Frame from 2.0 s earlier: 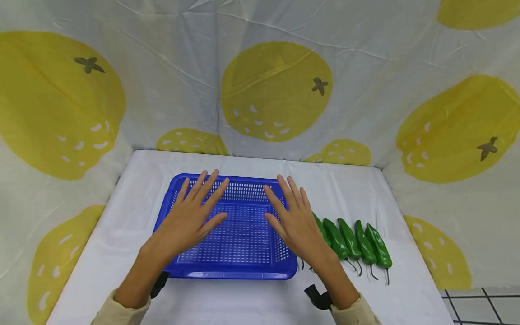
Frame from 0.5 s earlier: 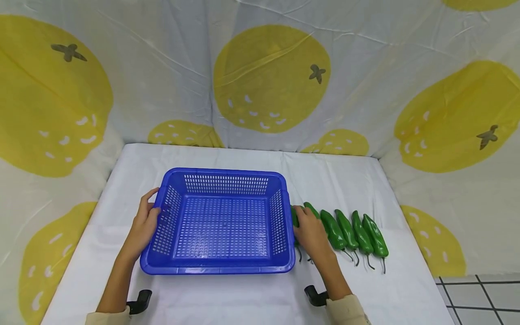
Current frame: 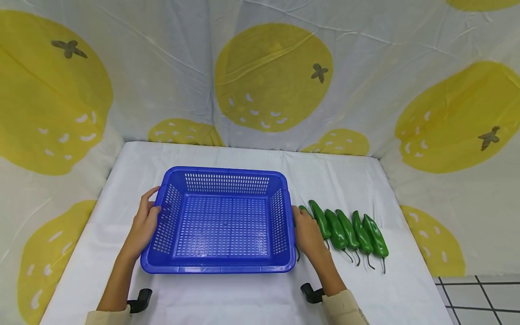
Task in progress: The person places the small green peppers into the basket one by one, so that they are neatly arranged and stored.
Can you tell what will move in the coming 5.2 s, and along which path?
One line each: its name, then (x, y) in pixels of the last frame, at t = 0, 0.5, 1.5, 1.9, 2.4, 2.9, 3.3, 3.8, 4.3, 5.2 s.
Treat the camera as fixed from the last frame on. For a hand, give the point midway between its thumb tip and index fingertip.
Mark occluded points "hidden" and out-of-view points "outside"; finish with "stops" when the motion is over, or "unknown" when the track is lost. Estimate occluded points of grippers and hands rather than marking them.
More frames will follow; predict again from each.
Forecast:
small green pepper: (296, 219) (296, 220) (295, 195) (283, 189) (258, 189) (233, 193) (218, 197) (205, 199) (197, 206) (185, 212)
right hand: (297, 214) (297, 212) (300, 184) (288, 177) (261, 176) (233, 181) (217, 187) (203, 188) (195, 197) (188, 198)

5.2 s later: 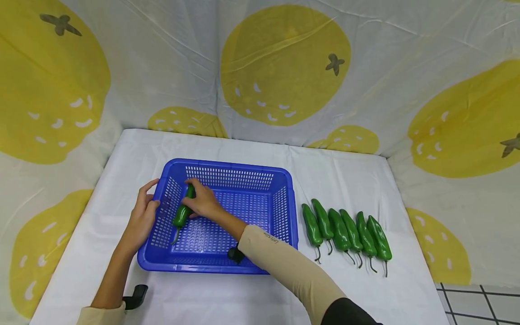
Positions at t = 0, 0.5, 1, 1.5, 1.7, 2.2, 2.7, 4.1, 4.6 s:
right hand: (188, 193) (193, 187) (199, 182) (230, 183) (252, 178) (301, 182) (320, 204) (313, 215) (316, 211)

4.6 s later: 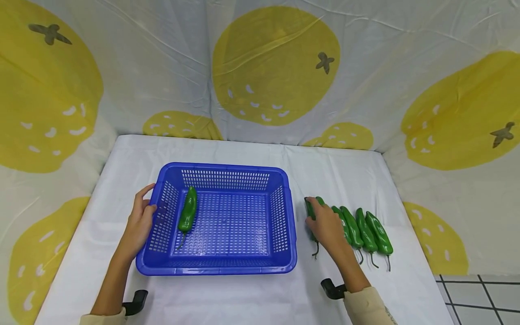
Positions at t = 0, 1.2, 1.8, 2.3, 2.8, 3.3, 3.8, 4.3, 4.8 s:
small green pepper: (311, 218) (309, 193) (301, 187) (291, 182) (275, 180) (260, 186) (241, 196) (226, 198) (214, 201)
right hand: (314, 209) (311, 182) (303, 175) (293, 170) (275, 170) (259, 175) (239, 184) (224, 186) (213, 190)

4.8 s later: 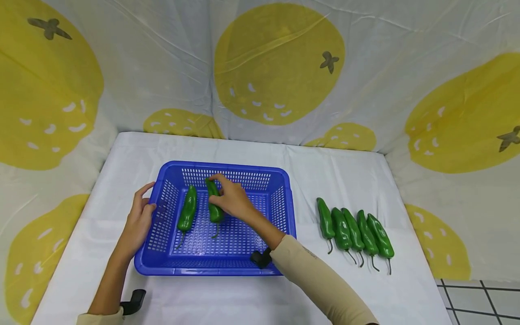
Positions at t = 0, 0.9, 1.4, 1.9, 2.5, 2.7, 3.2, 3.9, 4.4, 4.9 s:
small green pepper: (214, 200) (202, 207) (201, 210) (204, 210) stops
right hand: (214, 189) (205, 195) (205, 194) (215, 192) (219, 185) (226, 179) (253, 173) (309, 179) (327, 200) (328, 208)

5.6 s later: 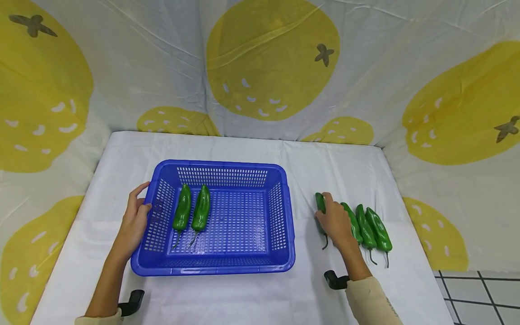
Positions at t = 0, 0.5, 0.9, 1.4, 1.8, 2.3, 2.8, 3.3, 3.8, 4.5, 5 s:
small green pepper: (321, 213) (318, 212) (313, 206) (310, 194) (303, 184) (279, 179) (252, 184) (234, 194) (226, 201) (217, 207) (207, 206)
right hand: (327, 203) (324, 200) (319, 195) (317, 182) (311, 172) (285, 167) (255, 173) (236, 185) (229, 194) (220, 200) (212, 199)

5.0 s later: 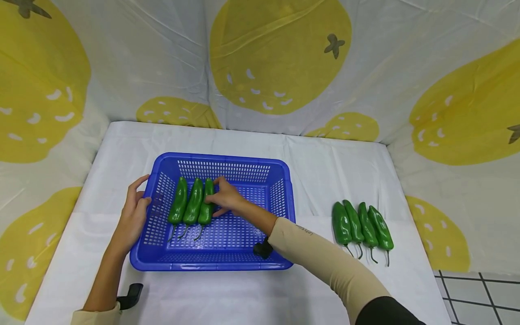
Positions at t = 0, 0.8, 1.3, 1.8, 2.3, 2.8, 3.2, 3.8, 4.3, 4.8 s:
right hand: (213, 194) (222, 184) (234, 181) (257, 176) (299, 176) (322, 186) (339, 200) (346, 212) (344, 216) (341, 211)

